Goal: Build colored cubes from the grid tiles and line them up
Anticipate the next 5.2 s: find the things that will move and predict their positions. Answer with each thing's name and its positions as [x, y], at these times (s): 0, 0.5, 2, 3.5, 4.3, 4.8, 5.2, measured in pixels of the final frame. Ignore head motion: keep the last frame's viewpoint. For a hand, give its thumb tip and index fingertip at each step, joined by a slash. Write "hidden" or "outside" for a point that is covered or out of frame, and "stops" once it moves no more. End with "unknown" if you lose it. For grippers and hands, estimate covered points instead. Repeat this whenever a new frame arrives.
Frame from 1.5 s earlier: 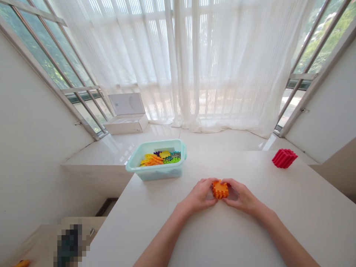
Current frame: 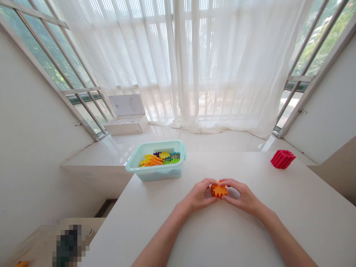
left hand: [219, 199]/[219, 186] [217, 202]/[216, 180] [213, 199]/[216, 186] [214, 196]/[216, 186] [214, 196]/[217, 189] [180, 161]/[181, 158] [161, 163]/[158, 162]
right hand: [225, 197]/[220, 187] [228, 197]/[223, 180] [227, 198]/[224, 192] [228, 195]/[223, 188] [228, 196]/[224, 187] [232, 181]/[228, 178] [233, 180]/[229, 178]

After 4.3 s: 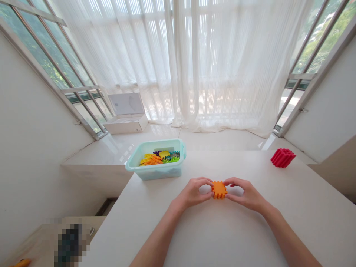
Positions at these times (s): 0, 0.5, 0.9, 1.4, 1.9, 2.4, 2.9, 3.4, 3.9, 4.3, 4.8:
plain orange tile: hidden hidden hidden [197, 161] [222, 188] [220, 185] stops
left hand: [213, 194]/[216, 187] [180, 160]/[181, 157] [160, 162]/[157, 161] [196, 169]/[195, 155] [223, 203]/[219, 177] [219, 196]/[217, 177] [219, 197]/[218, 182] [219, 198]/[219, 187] stops
right hand: [228, 194]/[223, 186] [231, 180]/[228, 177] [232, 178]/[229, 176] [231, 183]/[227, 180] [229, 198]/[228, 177] [229, 193]/[226, 176] [227, 191]/[224, 184] [228, 192]/[223, 187] stops

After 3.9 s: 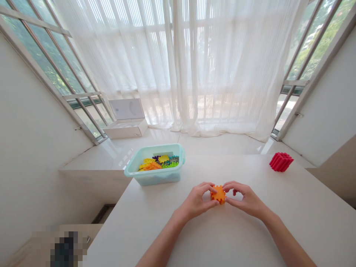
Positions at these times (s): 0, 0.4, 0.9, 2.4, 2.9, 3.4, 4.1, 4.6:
plain orange tile: hidden hidden hidden hidden [161, 151] [217, 189] [219, 190] [218, 192]
left hand: [219, 204]/[218, 196] [218, 203]/[218, 196] [217, 204]/[219, 195] [162, 167]/[157, 166] [165, 157]/[166, 152] [215, 197]/[216, 177] [218, 201]/[216, 191] [217, 202]/[217, 193]
right hand: [228, 198]/[223, 193] [228, 198]/[224, 194] [228, 198]/[224, 193] [229, 183]/[227, 182] [230, 183]/[228, 183] [227, 194]/[223, 181] [228, 194]/[223, 185] [228, 197]/[223, 188]

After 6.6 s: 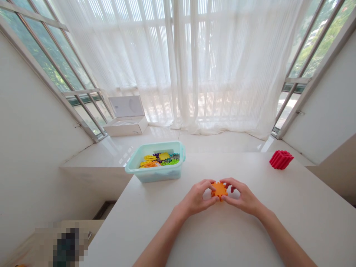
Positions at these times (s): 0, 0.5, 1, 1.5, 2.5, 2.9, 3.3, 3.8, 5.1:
orange tile with white window: hidden hidden hidden hidden hidden hidden hidden [156, 161] [221, 187]
left hand: [218, 199]/[216, 194] [218, 201]/[217, 193] [217, 201]/[217, 193] [218, 199]/[217, 193] [219, 202]/[219, 187] [195, 174]/[195, 168] [158, 166]/[153, 166] [160, 163]/[158, 161] [219, 198]/[220, 180]
right hand: [224, 196]/[220, 184] [224, 197]/[220, 183] [224, 196]/[219, 183] [224, 197]/[220, 183] [224, 197]/[220, 182] [228, 188]/[223, 178] [228, 185]/[224, 180] [228, 184]/[224, 180] [227, 193]/[223, 179]

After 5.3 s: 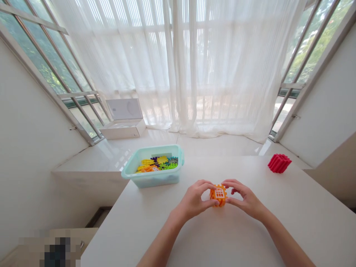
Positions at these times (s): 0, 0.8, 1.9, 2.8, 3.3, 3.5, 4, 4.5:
right hand: [226, 198]/[221, 186] [224, 199]/[219, 187] [223, 203]/[220, 189] [225, 206]/[220, 190] [226, 205]/[221, 190] stops

